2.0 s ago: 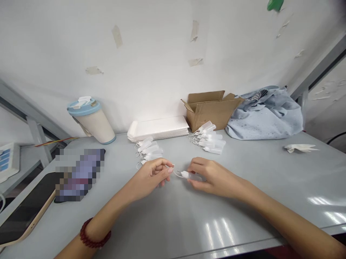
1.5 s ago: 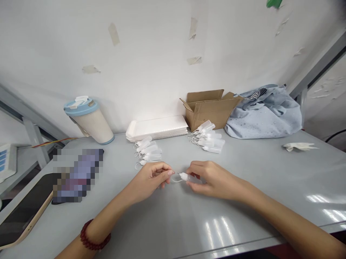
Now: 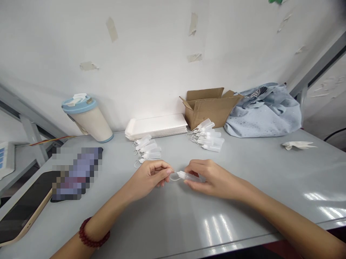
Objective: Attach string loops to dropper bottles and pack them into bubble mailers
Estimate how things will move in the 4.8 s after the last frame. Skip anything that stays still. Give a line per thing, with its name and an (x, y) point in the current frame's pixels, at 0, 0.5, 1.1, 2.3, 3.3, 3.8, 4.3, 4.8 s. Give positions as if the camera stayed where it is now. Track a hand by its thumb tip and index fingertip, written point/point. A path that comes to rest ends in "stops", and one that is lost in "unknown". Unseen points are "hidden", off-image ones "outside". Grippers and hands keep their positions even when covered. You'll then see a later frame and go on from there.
translucent dropper bottle with loop: (188, 176) (187, 176) (186, 176) (186, 172) (175, 160) (149, 148) (153, 150) (153, 150)
left hand: (172, 169)/(173, 178) (174, 171)/(173, 181) (175, 173)/(174, 183) (174, 171)/(173, 181) (161, 158)/(160, 165) (138, 149)/(137, 148) (145, 152)/(145, 154) (149, 154)/(149, 154)
right hand: (187, 182)/(188, 181) (186, 180)/(187, 181) (184, 181)/(183, 180) (187, 177)/(183, 173) (188, 167)/(182, 155) (207, 142)/(202, 139) (212, 140)/(207, 138) (210, 145)/(207, 140)

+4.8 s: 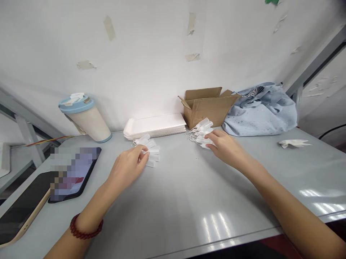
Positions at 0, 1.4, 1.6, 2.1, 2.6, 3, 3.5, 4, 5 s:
translucent dropper bottle with loop: (209, 141) (183, 157) (183, 157) (183, 158) (182, 158) (182, 160) (180, 163) stops
left hand: (148, 154)/(147, 154) (167, 161)/(169, 174) (167, 160)/(170, 171) (167, 160)/(171, 170) (168, 162)/(170, 174) (168, 163)/(169, 176) (168, 163)/(169, 176) (167, 162)/(170, 164) (168, 165)/(168, 171)
right hand: (209, 144)/(205, 139) (191, 157)/(187, 154) (191, 156)/(187, 154) (191, 158)/(186, 155) (191, 158)/(186, 155) (190, 161)/(185, 156) (188, 166)/(183, 162) stops

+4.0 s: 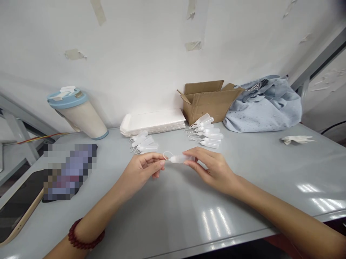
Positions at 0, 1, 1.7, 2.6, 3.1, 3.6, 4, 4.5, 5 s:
translucent dropper bottle with loop: (180, 159) (179, 162) (180, 160) (178, 164) (148, 152) (148, 153) (151, 152) (151, 152) hidden
translucent dropper bottle with loop: hidden hidden hidden hidden hidden (209, 142) (209, 143) (209, 142) (189, 158)
left hand: (165, 160)/(168, 162) (166, 163)/(167, 170) (168, 164)/(168, 164) (167, 166)/(167, 172) (138, 153)/(136, 160) (136, 154)/(135, 156) (147, 162)/(146, 164) (152, 165)/(151, 171) (164, 162)/(166, 156)
right hand: (188, 162)/(182, 157) (188, 164)/(181, 159) (188, 163)/(183, 157) (186, 167)/(180, 162) (202, 145)/(198, 142) (210, 144)/(205, 140) (212, 145)/(209, 142) (209, 149)/(206, 147) (191, 157)/(184, 161)

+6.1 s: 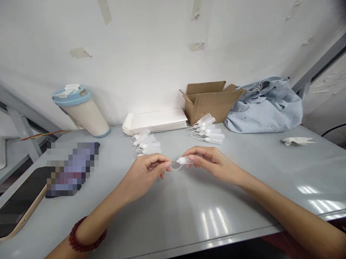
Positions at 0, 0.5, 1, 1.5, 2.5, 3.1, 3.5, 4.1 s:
translucent dropper bottle with loop: (187, 160) (186, 161) (183, 165) (182, 166) (182, 166) (181, 167) (183, 166) (186, 160)
left hand: (171, 163)/(171, 170) (171, 162)/(171, 170) (171, 166)/(173, 175) (171, 168)/(173, 177) (171, 169)/(173, 176) (172, 171)/(174, 174) (172, 168)/(175, 172) (169, 166)/(172, 167)
right hand: (190, 157)/(181, 161) (189, 158)/(181, 162) (186, 163)/(179, 166) (184, 164)/(178, 167) (185, 166)/(178, 166) (184, 167)/(178, 167) (186, 166)/(178, 165) (189, 159)/(182, 158)

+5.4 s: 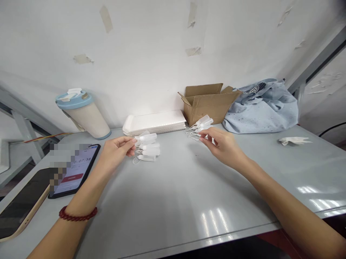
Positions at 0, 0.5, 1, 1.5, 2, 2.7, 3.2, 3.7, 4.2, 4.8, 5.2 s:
translucent dropper bottle with loop: hidden (212, 135) (212, 137) (211, 139) (199, 142) (188, 158) (185, 165) stops
left hand: (139, 140)/(137, 144) (137, 141)/(136, 144) (139, 143)/(139, 144) (147, 148)/(147, 149) (158, 155)/(160, 156) (170, 163)/(171, 167) (169, 160)/(169, 169) (170, 160)/(167, 173) (170, 163)/(170, 170) (173, 167)/(173, 175) (171, 162)/(171, 175)
right hand: (202, 138)/(198, 136) (210, 137)/(205, 132) (212, 139)/(208, 136) (208, 141)/(207, 137) (196, 144)/(194, 143) (186, 162)/(183, 160) (183, 168)/(180, 166) (184, 168)/(180, 166) (184, 169)/(180, 167) (182, 172)/(179, 172) (181, 171)/(177, 168)

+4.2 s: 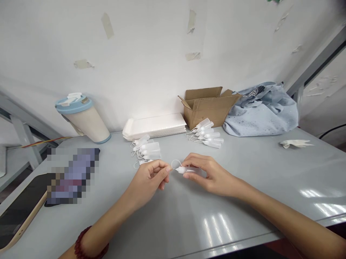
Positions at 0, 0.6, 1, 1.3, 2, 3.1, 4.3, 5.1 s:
translucent dropper bottle with loop: (187, 170) (186, 174) (185, 171) (186, 169) (175, 173) (152, 156) hidden hidden
translucent dropper bottle with loop: (213, 144) (213, 144) (213, 144) (213, 144) (213, 144) (208, 147) (191, 163) (186, 167)
left hand: (171, 168)/(171, 176) (174, 172)/(174, 181) (172, 167)/(172, 181) (168, 165)/(169, 166) (161, 171)/(160, 180) (152, 156)/(143, 169) (166, 161)/(172, 173) (172, 166)/(175, 176)
right hand: (185, 174)/(181, 172) (183, 178)/(180, 177) (182, 176)/(178, 173) (183, 174)/(180, 170) (181, 181)/(176, 173) (208, 149)/(209, 150) (191, 158)/(197, 170) (186, 159)/(196, 174)

